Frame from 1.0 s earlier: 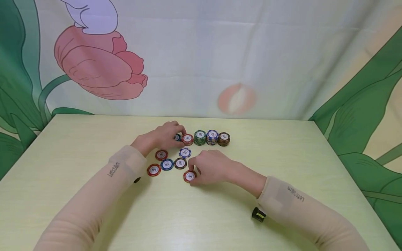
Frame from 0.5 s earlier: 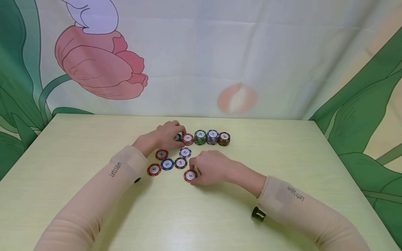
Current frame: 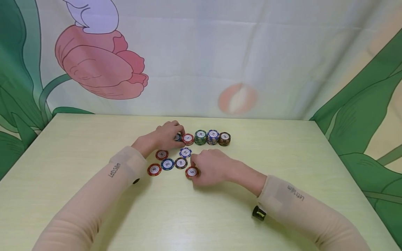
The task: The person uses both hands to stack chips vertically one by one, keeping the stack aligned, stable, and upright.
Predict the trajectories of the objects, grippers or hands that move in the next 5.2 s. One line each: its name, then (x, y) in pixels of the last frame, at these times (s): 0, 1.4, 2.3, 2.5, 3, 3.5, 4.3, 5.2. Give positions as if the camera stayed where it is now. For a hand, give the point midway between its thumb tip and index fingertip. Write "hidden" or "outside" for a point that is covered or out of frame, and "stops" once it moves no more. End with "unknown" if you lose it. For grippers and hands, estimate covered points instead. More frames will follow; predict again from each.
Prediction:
red poker chip: (192, 172) (190, 144) (188, 140) stops
right hand: (191, 169) (189, 144) (187, 141) (187, 140) (187, 140) (187, 140) (201, 137) (218, 139)

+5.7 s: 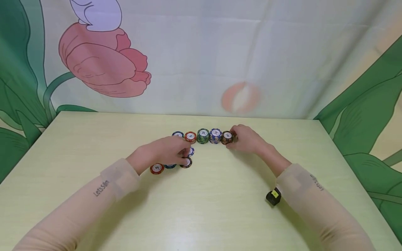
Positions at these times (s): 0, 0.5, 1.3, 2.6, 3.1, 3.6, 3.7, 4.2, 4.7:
dark brown poker chip: (185, 162) (193, 161) (197, 160) (203, 161) (215, 150) (220, 143) (221, 142) (225, 138) (227, 137)
left hand: (184, 157) (191, 156) (193, 157) (196, 158) (208, 148) (213, 142) (214, 142) (218, 139) (220, 138)

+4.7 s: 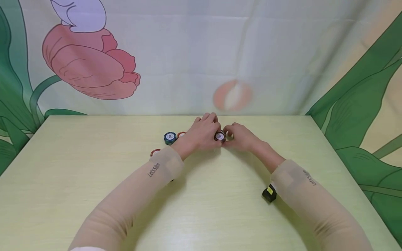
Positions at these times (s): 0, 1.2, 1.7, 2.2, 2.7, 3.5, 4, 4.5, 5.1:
purple and white poker chip: hidden hidden hidden (181, 151) (183, 151) (186, 151) (192, 155) stops
left hand: (213, 137) (213, 135) (212, 135) (204, 133) (187, 147) (182, 153) stops
right hand: (216, 139) (215, 139) (216, 139) (216, 138) (213, 136) (205, 137) stops

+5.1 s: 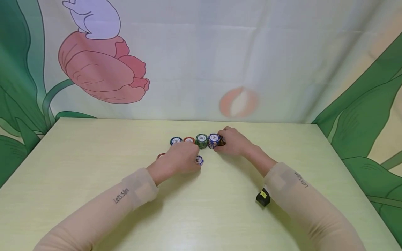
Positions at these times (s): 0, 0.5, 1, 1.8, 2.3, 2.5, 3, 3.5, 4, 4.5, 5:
purple and white poker chip: (199, 160) (203, 156) (209, 149) (211, 140) (214, 138) stops
left hand: (190, 159) (196, 154) (202, 147) (204, 140) (206, 138) (207, 138) (206, 139) (206, 138) (204, 136) (194, 136) (180, 138)

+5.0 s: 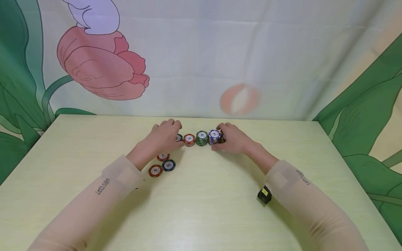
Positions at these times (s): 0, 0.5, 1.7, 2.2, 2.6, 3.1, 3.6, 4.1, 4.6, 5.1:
blue poker chip: (168, 165) (168, 165) (169, 165) (178, 161) (180, 159) (184, 157) (184, 157) (185, 155) (183, 145) (180, 140)
left hand: (180, 135) (172, 137) (174, 140) stops
right hand: (209, 137) (202, 132) (176, 164) (181, 160) (181, 158) (183, 156) (183, 155) (184, 153) (181, 144) (180, 141)

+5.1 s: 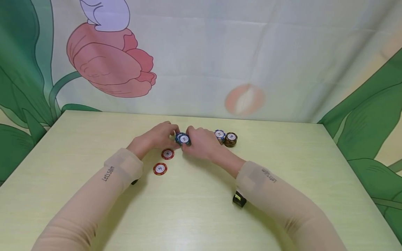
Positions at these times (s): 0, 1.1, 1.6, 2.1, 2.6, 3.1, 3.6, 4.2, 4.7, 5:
left hand: (177, 140) (177, 140) (177, 140) (177, 140) (176, 138) (167, 148) (168, 152) stops
right hand: (184, 140) (182, 139) (181, 138) (182, 137) (188, 135) (192, 136) (192, 138) stops

